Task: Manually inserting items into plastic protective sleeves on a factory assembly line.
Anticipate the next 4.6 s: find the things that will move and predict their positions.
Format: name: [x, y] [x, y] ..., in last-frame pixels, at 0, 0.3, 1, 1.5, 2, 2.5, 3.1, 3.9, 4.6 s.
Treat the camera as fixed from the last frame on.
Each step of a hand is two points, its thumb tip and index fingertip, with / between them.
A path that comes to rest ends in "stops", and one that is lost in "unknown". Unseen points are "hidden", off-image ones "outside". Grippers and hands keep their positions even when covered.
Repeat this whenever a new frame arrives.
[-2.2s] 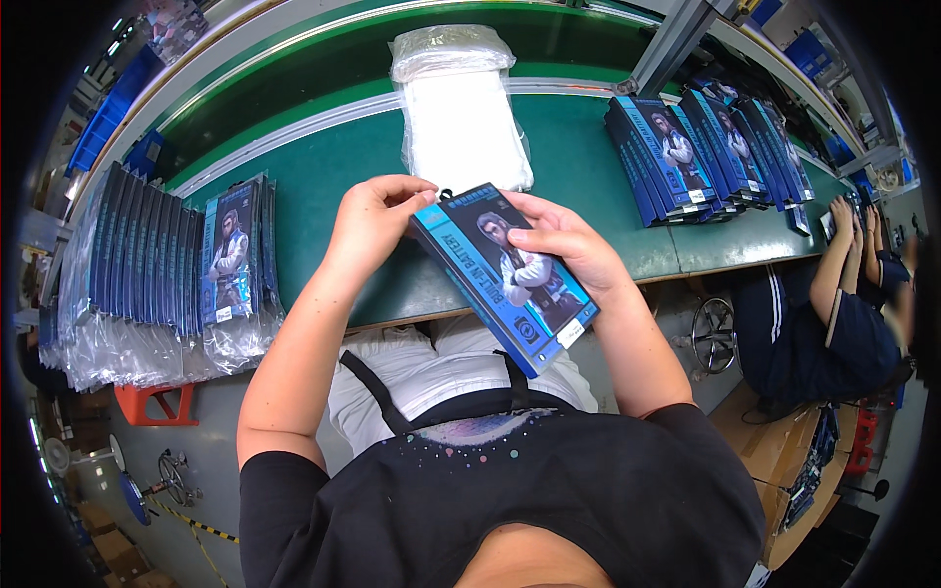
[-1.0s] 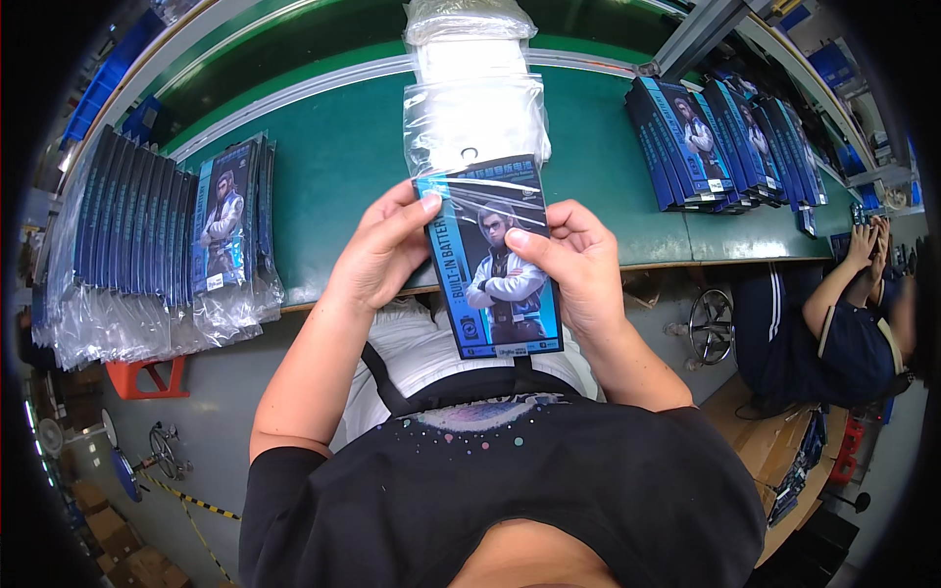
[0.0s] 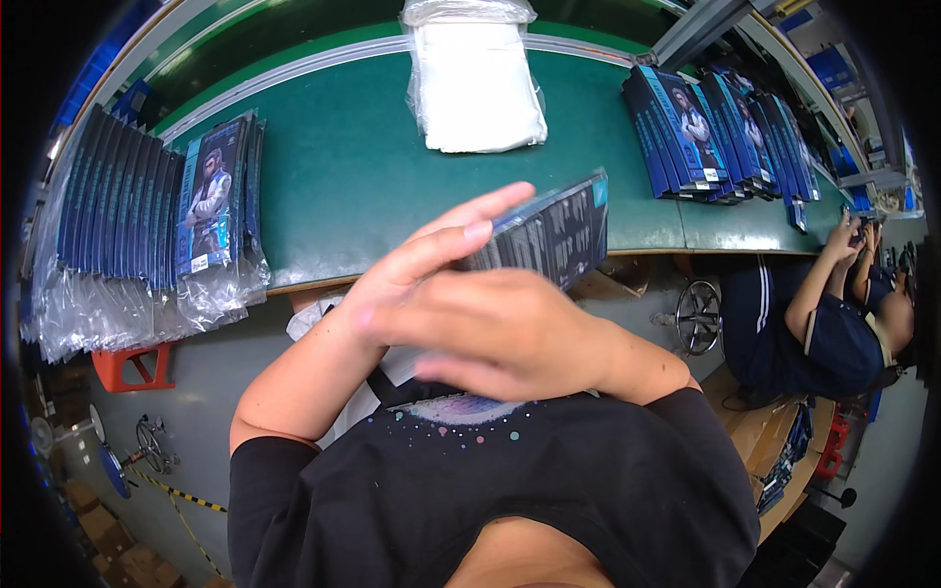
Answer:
blue battery box: [537, 238] [452, 214] [195, 187] [193, 201] stops
blue battery box: [687, 125] [687, 125] [677, 122] [657, 119] [558, 195] [516, 181] [509, 184] [420, 208] [457, 205]
clear plastic sleeve: [532, 240] [442, 223] [195, 197] [193, 213] stops
clear plastic sleeve: hidden hidden hidden [477, 88] [468, 74] [468, 68] [469, 74] [364, 151] [447, 220]
left hand: [479, 232]/[512, 198] [381, 256]/[415, 181] [210, 232]/[201, 188] [426, 111]/[443, 97] [443, 103]/[447, 94] [435, 101]/[443, 94] [422, 110]/[432, 87] [364, 147]/[393, 141] [357, 217]/[400, 198]
right hand: [446, 350]/[409, 311] [560, 160]/[564, 133] [677, 80]/[706, 78] [634, 126]/[671, 102] [581, 146]/[540, 118] [531, 133]/[498, 111] [525, 145]/[524, 107] [482, 289]/[476, 179] [425, 348]/[389, 210]

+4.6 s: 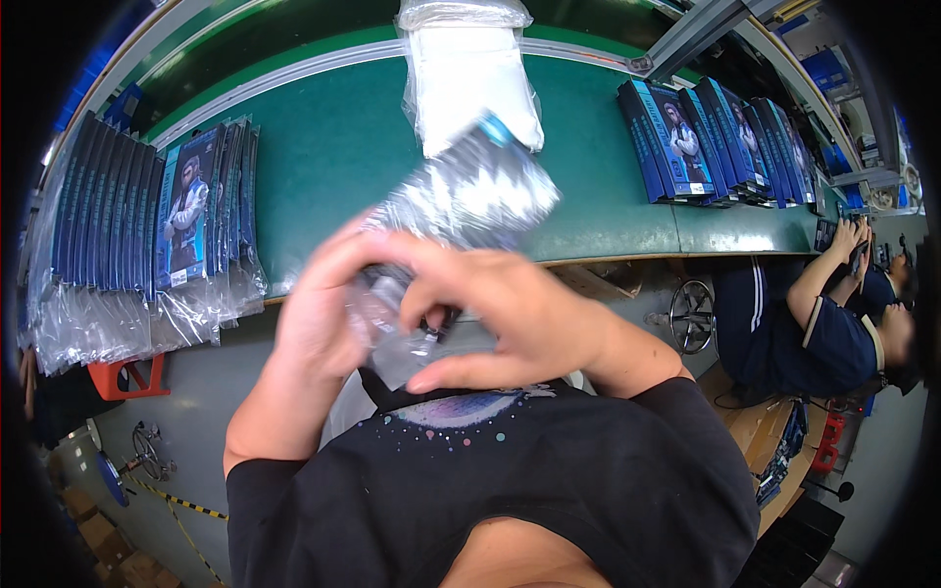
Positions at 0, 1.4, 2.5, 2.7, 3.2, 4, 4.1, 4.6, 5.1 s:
blue battery box: [459, 213] [176, 223] [176, 223] [176, 223] [176, 223] [176, 223] [176, 223] [176, 223] hidden
blue battery box: [676, 140] [583, 205] [527, 206] [512, 175] [516, 178] [444, 142] [465, 67] [209, 176] [158, 233]
clear plastic sleeve: [448, 228] [176, 237] [176, 237] [176, 237] [176, 237] [176, 237] [176, 237] [176, 237] hidden
clear plastic sleeve: hidden [475, 97] [476, 76] [475, 69] [471, 71] [418, 92] [474, 75] [216, 192] [158, 244]
left hand: [361, 226]/[403, 207] [448, 115]/[450, 106] [443, 102]/[442, 101] [437, 108]/[444, 100] [423, 112]/[429, 103] [434, 101]/[448, 93] [487, 144]/[509, 130] [233, 223]/[247, 132] [206, 269]/[187, 228]
right hand: [431, 360]/[397, 222] [603, 156]/[554, 133] [534, 149]/[502, 128] [521, 123]/[488, 116] [521, 130]/[508, 111] [495, 236]/[524, 89] [526, 160]/[566, 52] [252, 326]/[168, 180] [193, 114]/[198, 108]

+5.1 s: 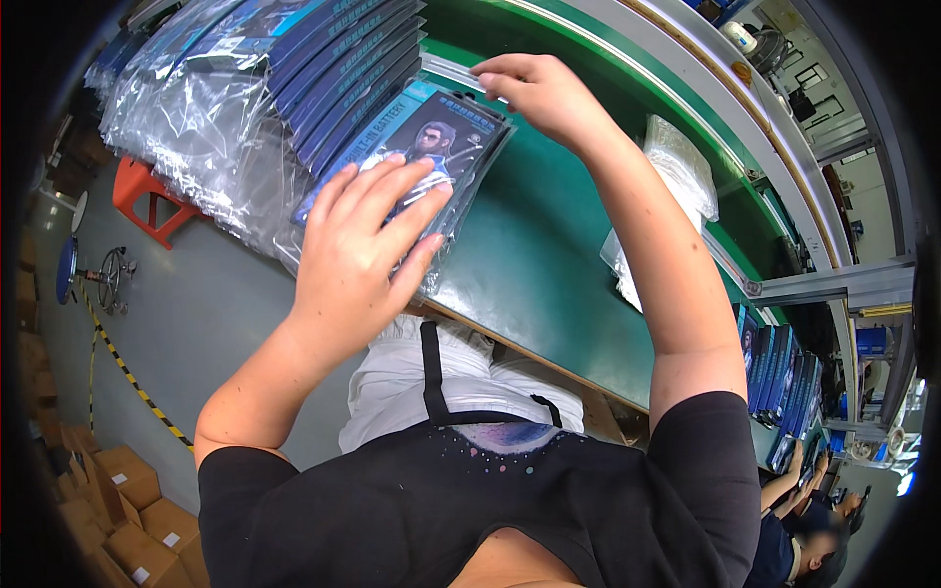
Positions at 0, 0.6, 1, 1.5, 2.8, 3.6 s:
blue battery box: [404, 165] [405, 159] [411, 160] [402, 156] [418, 138] [418, 138]
clear plastic sleeve: [397, 175] [398, 168] [403, 170] [395, 167] [410, 149] [410, 149]
left hand: [422, 241]/[443, 193] [421, 235]/[445, 196] [432, 237]/[450, 186] [427, 225]/[427, 184] [347, 253]/[395, 268] [445, 352]/[449, 360]
right hand: [482, 82]/[477, 76] [475, 92]/[463, 90] [494, 85]/[495, 78] [485, 122]/[508, 126] [532, 59]/[486, 88] [715, 261]/[728, 245]

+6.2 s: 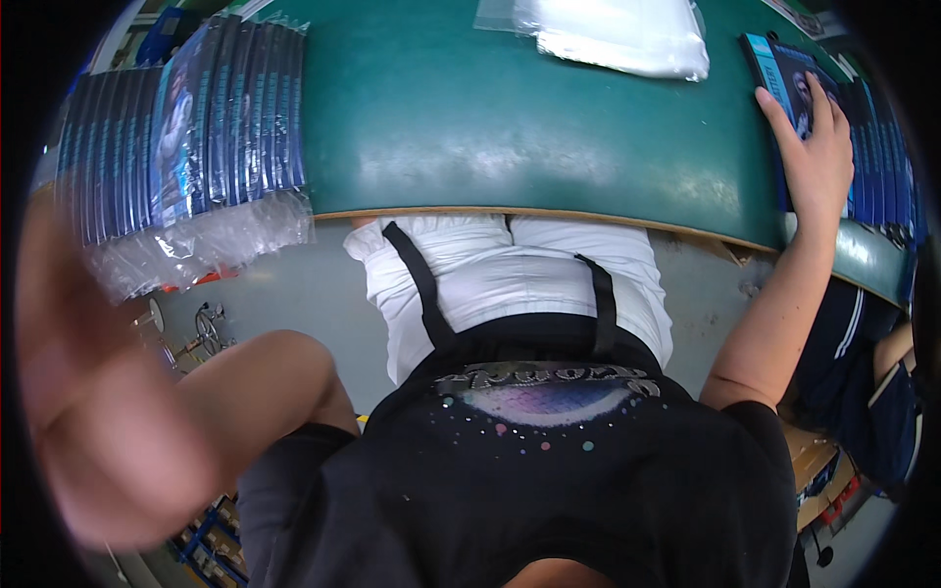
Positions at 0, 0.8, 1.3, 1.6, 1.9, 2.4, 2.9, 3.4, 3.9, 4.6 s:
blue battery box: [794, 103] [794, 103] [782, 104] [803, 129] [793, 160] [641, 144] [637, 146] [632, 148] outside [85, 159]
clear plastic sleeve: hidden hidden hidden outside outside outside outside outside outside [84, 169]
right hand: [761, 93]/[812, 73] [757, 91]/[810, 68] [754, 104]/[808, 76] [838, 120]/[804, 68] [822, 133]/[742, 78] [677, 92]/[614, 39] [669, 108]/[667, 56] [685, 135]/[706, 134] [731, 172]/[841, 74] [777, 66]/[807, 46]

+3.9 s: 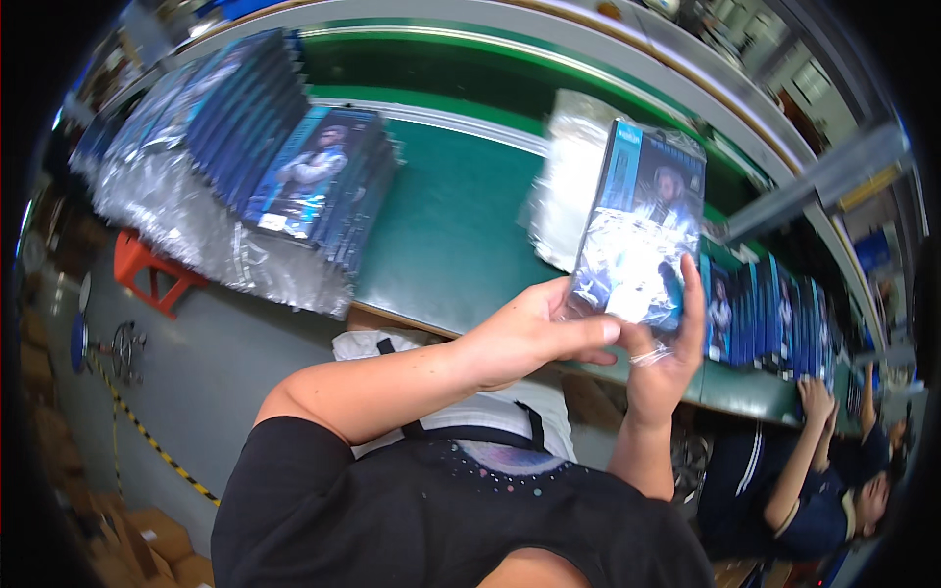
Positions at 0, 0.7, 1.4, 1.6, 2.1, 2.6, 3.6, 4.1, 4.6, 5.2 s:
blue battery box: [643, 228] [312, 112] [303, 158] [303, 158] [303, 158] [303, 158] [303, 158] [303, 158] hidden hidden
blue battery box: [718, 312] [718, 312] [682, 306] [688, 344] [603, 339] [589, 318] [540, 320] [676, 291] [480, 162] [347, 143]
clear plastic sleeve: [641, 240] [308, 118] [296, 168] [296, 168] [296, 168] [296, 168] [296, 168] [296, 168] hidden hidden
clear plastic sleeve: hidden hidden [592, 219] [592, 219] [596, 213] [598, 205] [533, 261] [669, 313] [473, 167] [343, 150]
left hand: [611, 324]/[624, 304] [295, 206]/[291, 125] [511, 228]/[534, 217] [533, 223]/[550, 215] [531, 233]/[549, 230] [541, 226]/[551, 219] [529, 252]/[536, 247] [569, 353]/[592, 340] [403, 223]/[438, 134] [417, 194]/[424, 151]
right hand: [629, 326]/[692, 272] [674, 275]/[698, 259] [663, 307]/[700, 288] [710, 320]/[671, 295] [624, 312]/[592, 275] [610, 289]/[588, 253] [546, 335]/[555, 322] [682, 336]/[713, 305] [603, 322]/[648, 269] [825, 404]/[818, 398]

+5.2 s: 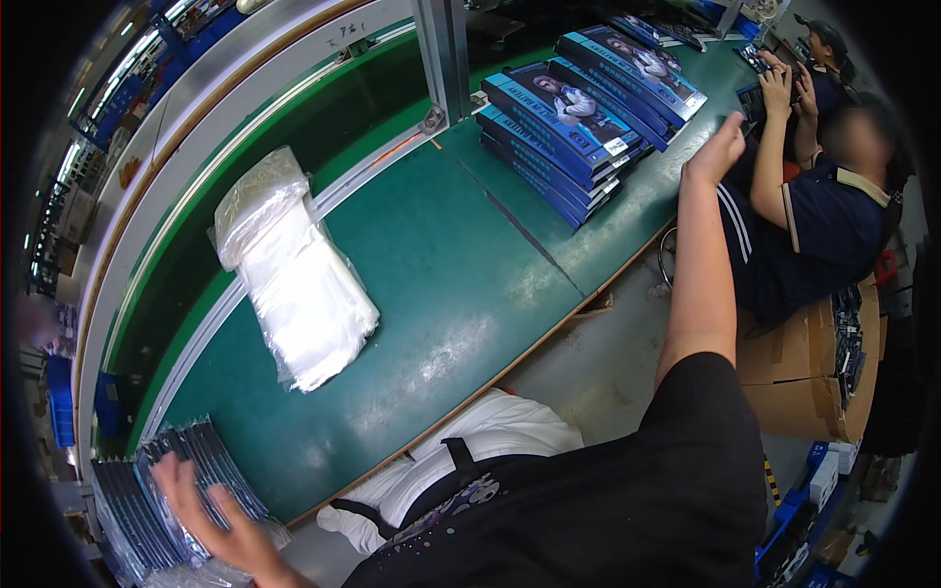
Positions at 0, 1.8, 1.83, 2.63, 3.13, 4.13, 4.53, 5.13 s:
blue battery box: [638, 68] [554, 65] [544, 51] [384, 370] [396, 361] [423, 424] [416, 432] [342, 461]
clear plastic sleeve: hidden [299, 298] [299, 298] [294, 283] [292, 289] [311, 351] [324, 372] [268, 455]
left hand: [209, 485]/[183, 462] [312, 370]/[311, 352] [311, 368]/[309, 350] [292, 355]/[290, 338] [294, 365]/[294, 346] [309, 430]/[305, 413] [323, 453]/[311, 435] [270, 461]/[278, 441]
right hand: [737, 114]/[724, 112] [543, 128]/[582, 47] [527, 117]/[571, 38] [351, 378]/[320, 338] [369, 369]/[352, 304] [397, 430]/[386, 365] [398, 440]/[395, 400] [401, 521]/[342, 445]

